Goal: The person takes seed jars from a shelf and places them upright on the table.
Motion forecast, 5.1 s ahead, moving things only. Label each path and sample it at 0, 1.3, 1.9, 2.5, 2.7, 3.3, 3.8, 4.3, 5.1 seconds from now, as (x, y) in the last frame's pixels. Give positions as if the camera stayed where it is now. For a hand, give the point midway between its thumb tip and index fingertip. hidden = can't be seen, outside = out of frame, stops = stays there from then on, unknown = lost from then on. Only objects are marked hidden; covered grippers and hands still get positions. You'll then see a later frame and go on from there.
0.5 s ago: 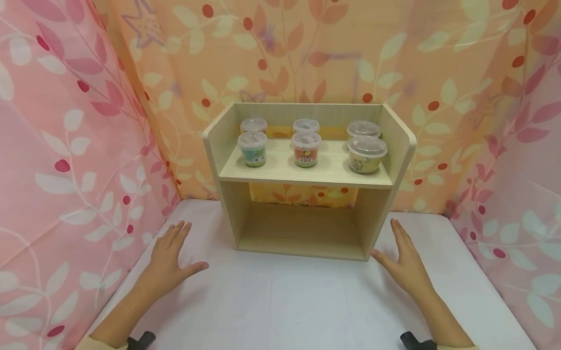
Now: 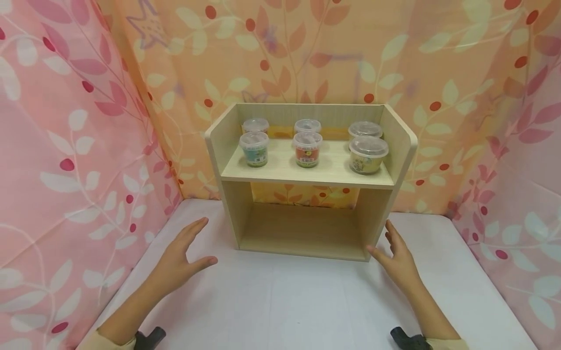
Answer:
seed jar with teal label: (254, 149) (254, 149) (254, 149) (256, 149) (256, 149) (261, 154) (252, 171) (251, 207) (250, 243)
left hand: (210, 241) (238, 187) (251, 142) (253, 139) (254, 138) (258, 141) (248, 163) (246, 202) (248, 242)
right hand: (378, 235) (366, 244) stops

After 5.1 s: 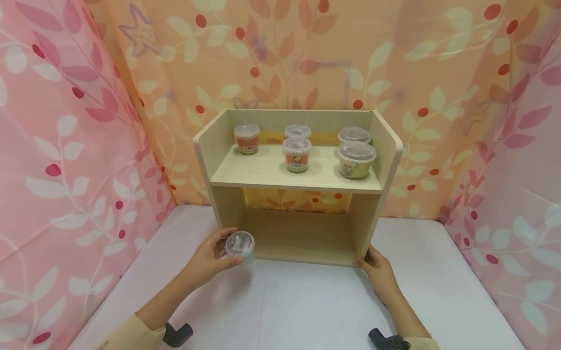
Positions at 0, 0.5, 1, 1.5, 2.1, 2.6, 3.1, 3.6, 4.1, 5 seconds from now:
seed jar with teal label: (240, 248) (242, 259) stops
left hand: (238, 248) (240, 257) (241, 259) (241, 259) (240, 239) (247, 182) (250, 126) (246, 122) (245, 128) (248, 126)

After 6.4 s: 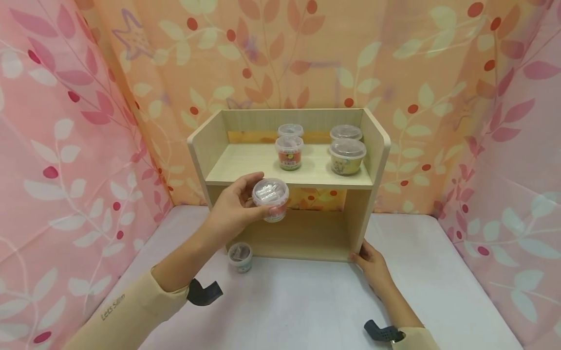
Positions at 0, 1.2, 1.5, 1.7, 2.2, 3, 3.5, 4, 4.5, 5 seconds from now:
seed jar with red label: (271, 199) (284, 242) (284, 248) (284, 251) (286, 256) stops
left hand: (267, 192) (283, 241) (283, 246) (283, 249) (286, 255) (285, 257) (285, 257) (285, 256) (286, 247) (290, 233)

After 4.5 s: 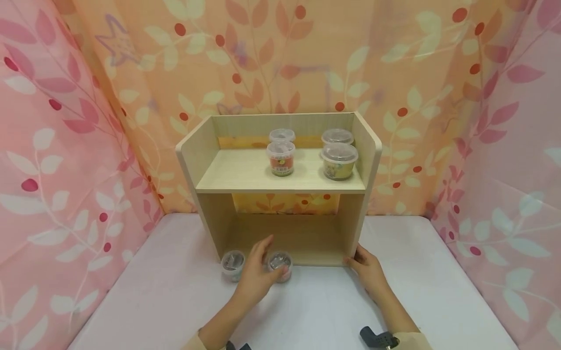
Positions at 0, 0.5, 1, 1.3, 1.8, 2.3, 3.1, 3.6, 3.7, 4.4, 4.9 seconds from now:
seed jar with red label: (281, 158) (281, 158) (281, 158) (281, 158) (281, 158) (281, 157) (273, 156) (249, 173) (245, 179) (219, 226) (220, 257)
left hand: (280, 253) (283, 240) (266, 175) (270, 150) (275, 147) (277, 149) (271, 148) (245, 166) (240, 172) (213, 223) (215, 256)

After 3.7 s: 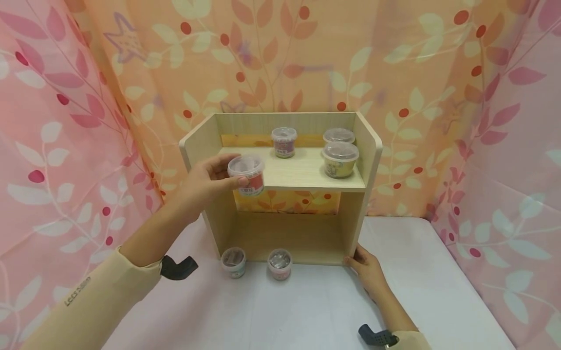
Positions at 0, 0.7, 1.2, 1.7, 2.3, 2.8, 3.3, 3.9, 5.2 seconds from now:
seed jar with red label: (247, 175) (220, 221) (220, 252) (222, 275) (222, 289) stops
left hand: (242, 168) (214, 218) (216, 251) (219, 275) (218, 289) (218, 291) (217, 286) (218, 247) (269, 122)

